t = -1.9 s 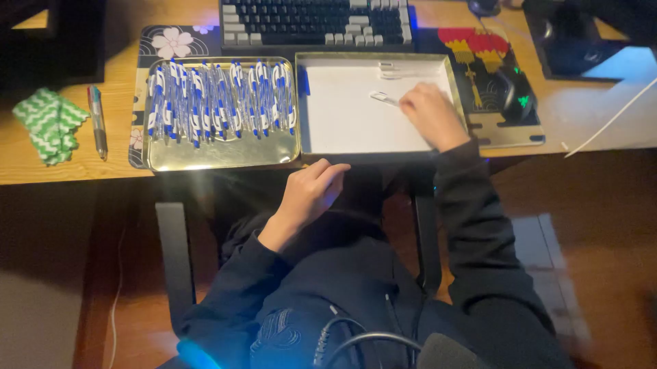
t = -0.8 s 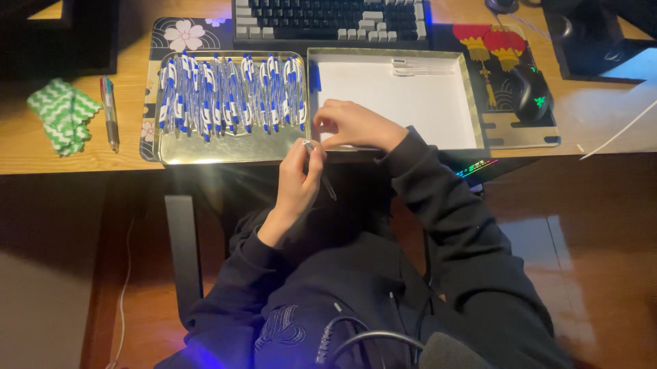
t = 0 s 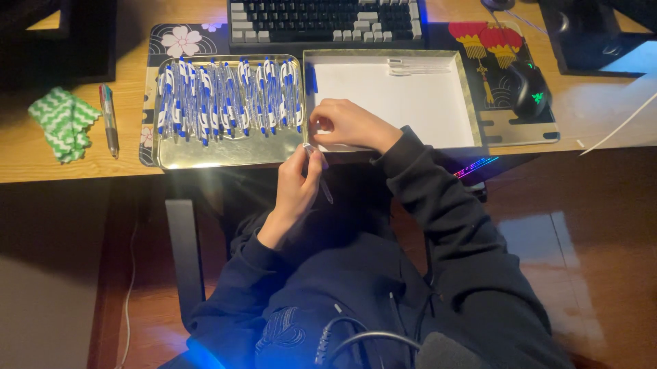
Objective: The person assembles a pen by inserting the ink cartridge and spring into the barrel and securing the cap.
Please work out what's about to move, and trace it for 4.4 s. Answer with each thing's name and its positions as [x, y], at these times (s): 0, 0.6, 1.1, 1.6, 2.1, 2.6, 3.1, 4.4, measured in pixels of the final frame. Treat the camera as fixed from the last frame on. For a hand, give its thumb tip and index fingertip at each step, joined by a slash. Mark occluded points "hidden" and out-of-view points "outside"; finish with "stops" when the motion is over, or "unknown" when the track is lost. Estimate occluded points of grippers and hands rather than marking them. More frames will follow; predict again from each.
clear pen barrel with white clip: [320, 175] [320, 175] [322, 162] [333, 161] stops
left hand: [317, 150]/[322, 163] [319, 152]/[322, 162] [342, 162]/[342, 154] [338, 168]/[341, 153] [335, 167]/[340, 158] [337, 167]/[341, 157] [335, 168]/[342, 156] [344, 167]/[344, 158]
right hand: [311, 141]/[315, 128] [316, 142]/[320, 127] [353, 127]/[351, 124] [357, 156]/[350, 148] [351, 158]/[343, 151] [356, 153]/[348, 147] [354, 154]/[347, 151] [512, 88]/[538, 64]

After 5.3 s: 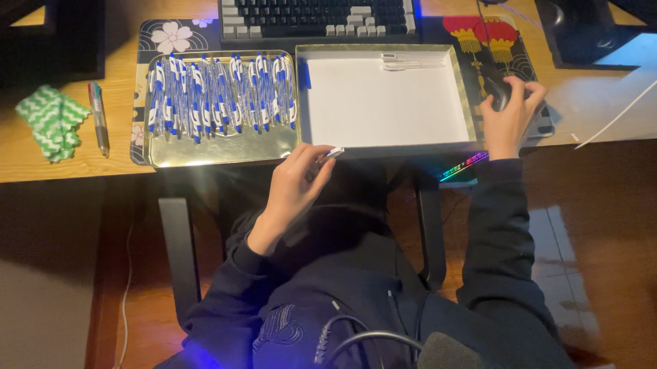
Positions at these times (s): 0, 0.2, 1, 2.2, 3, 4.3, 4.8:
clear pen barrel with white clip: [325, 158] [324, 157] [322, 157] [320, 157] [236, 99] [332, 177] [326, 176]
black computer mouse with green logo: [500, 94] [499, 93] [486, 90] [486, 92] [489, 99] stops
left hand: [331, 162]/[332, 153] [330, 160]/[331, 150] [329, 162]/[325, 149] [332, 163]/[317, 144] [203, 91]/[195, 75] [350, 181]/[353, 168] [343, 170]/[343, 169]
right hand: [492, 101]/[503, 85] [491, 100]/[502, 82] [479, 96]/[488, 75] [477, 97]/[489, 77] [413, 141]/[417, 141] [389, 175]/[383, 174] [394, 158]/[378, 161]

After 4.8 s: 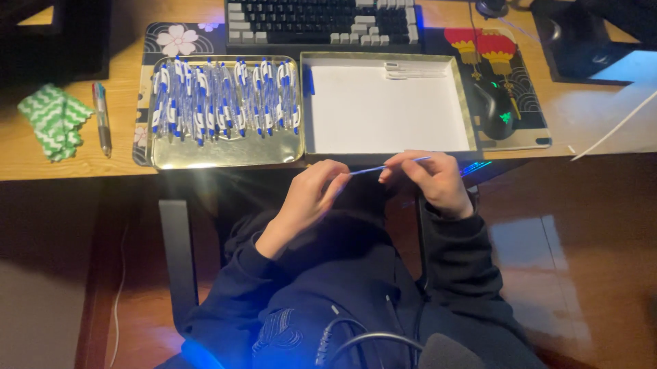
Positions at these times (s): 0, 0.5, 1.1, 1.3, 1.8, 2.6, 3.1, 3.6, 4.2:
clear pen barrel with white clip: [331, 180] [324, 179] [327, 177] [317, 166] [314, 167] [317, 165] [318, 167] [317, 165] [263, 140]
black computer mouse with green logo: [495, 109] [495, 109] [495, 109] [495, 109] [485, 104] [485, 101] [483, 92] [499, 94] [495, 104]
thin blue ink cartridge: [386, 167] [378, 166] [370, 169] [327, 164] hidden hidden hidden hidden [268, 142]
left hand: [348, 175]/[348, 173] [346, 173]/[346, 169] [347, 176]/[351, 163] [332, 168]/[328, 149] [329, 162]/[335, 157] [328, 165]/[328, 155] [332, 166]/[334, 154] [325, 162]/[331, 152] [221, 138]/[220, 130]
right hand: [399, 164]/[383, 167] [391, 162]/[376, 168] [371, 183]/[360, 149] [481, 96]/[472, 100] [479, 109]/[485, 89] [476, 105]/[491, 83] [475, 98]/[489, 76] [486, 92]/[509, 75] [334, 109]/[312, 81]

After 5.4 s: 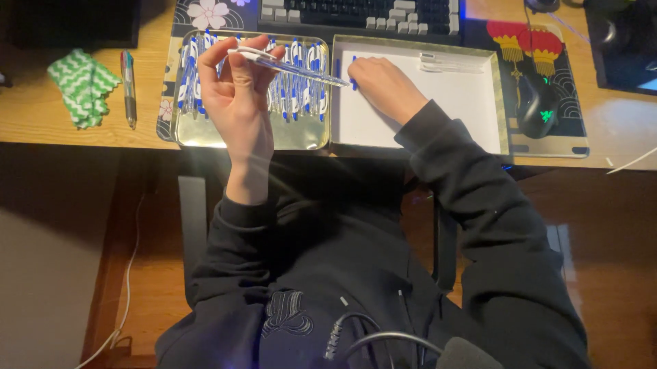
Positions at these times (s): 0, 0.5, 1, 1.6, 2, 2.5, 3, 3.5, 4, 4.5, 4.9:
clear pen barrel with white clip: [289, 69] [291, 72] [284, 72] [343, 160] [353, 164] [353, 167] [362, 165] [352, 165] [356, 167] [229, 39] [263, 92]
blue pen cap: [354, 75] [352, 69] [355, 80] [380, 136] [381, 156] [378, 161] [395, 162] [388, 163] hidden hidden hidden
left hand: [237, 57]/[235, 45] [237, 53]/[238, 37] [230, 51]/[229, 37] [359, 157]/[362, 148] [371, 164]/[374, 157] [371, 167]/[374, 161] [373, 166]/[379, 160] [369, 166]/[378, 158] [378, 168]/[379, 162] [244, 45]/[242, 42] [273, 77]/[275, 65]
right hand: [362, 78]/[363, 86] [360, 84]/[353, 81] [359, 81]/[362, 81] [379, 132]/[379, 121] [381, 158]/[381, 149] [384, 158]/[384, 154] [383, 166]/[379, 131] [385, 180]/[386, 111] [378, 172]/[376, 116] [492, 129]/[489, 105] [502, 122]/[498, 102]

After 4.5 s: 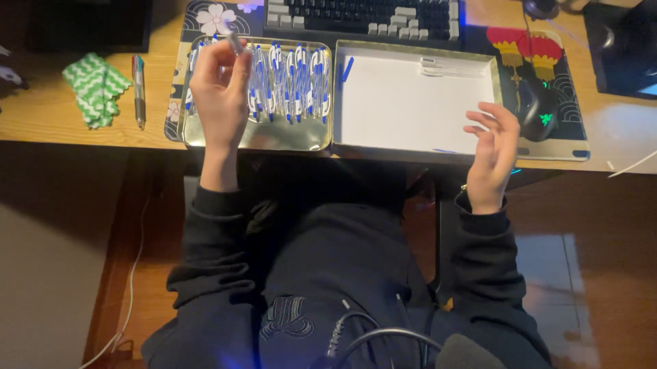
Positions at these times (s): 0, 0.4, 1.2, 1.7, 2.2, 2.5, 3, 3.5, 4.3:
clear pen barrel with white clip: [235, 46] [268, 97] [275, 100] stops
clear pen barrel with white clip: [452, 74] [452, 74] [453, 75] [386, 115] [333, 149] [333, 148] [336, 150] [341, 152] [343, 153]
thin blue ink cartridge: [453, 152] [453, 152] [453, 152] hidden hidden hidden hidden [455, 150] [425, 149]
left hand: [249, 52]/[248, 49] [277, 83]/[279, 71] [344, 146]/[354, 138] [355, 152]/[358, 139] [346, 148]/[338, 159] [345, 147]/[338, 158] [348, 148]/[338, 160] [351, 148]/[342, 156] [350, 150]/[349, 150]
right hand: [489, 131]/[486, 109] [498, 125]/[495, 105] [458, 84]/[458, 76] [399, 124]/[388, 113] [354, 148]/[350, 120] [340, 146]/[337, 130] [351, 143]/[352, 146] [448, 144]/[445, 147] [419, 153]/[422, 147]

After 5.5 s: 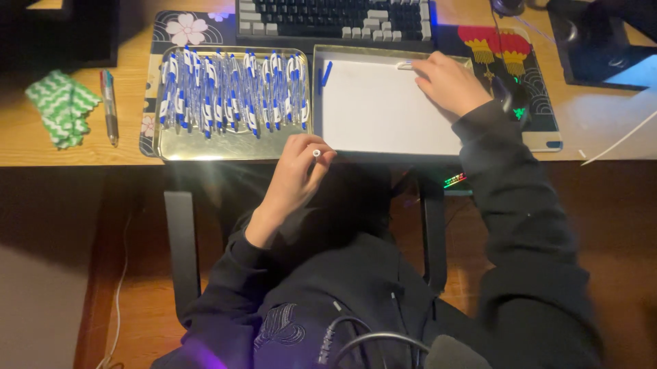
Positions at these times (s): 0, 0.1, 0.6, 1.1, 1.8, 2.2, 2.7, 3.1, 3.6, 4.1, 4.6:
clear pen barrel with white clip: [316, 156] [315, 155] [316, 156] [312, 156] [308, 155] [315, 154] [337, 132] [435, 74] [453, 90] [431, 67] [439, 74]
clear pen barrel with white clip: [424, 68] [426, 67] [428, 76] [427, 81] [429, 76] [432, 68] stops
left hand: [332, 155]/[328, 156] [331, 155]/[328, 156] [330, 156]/[328, 156] [327, 153]/[327, 154] [324, 152]/[324, 150] [312, 145]/[318, 135] [322, 147]/[311, 124] [316, 147]/[325, 142] [261, 128]/[269, 121] [164, 118]/[166, 114] [161, 103]/[159, 107]
right hand: [418, 78]/[412, 63] [414, 77]/[413, 77] [415, 76]/[417, 75] [414, 78]/[410, 77] [414, 76]/[421, 77] [403, 71]/[401, 71] [364, 126]/[355, 119] [438, 87]/[440, 82] [443, 101]/[439, 78] [448, 75]/[448, 77] [439, 150]/[443, 153]

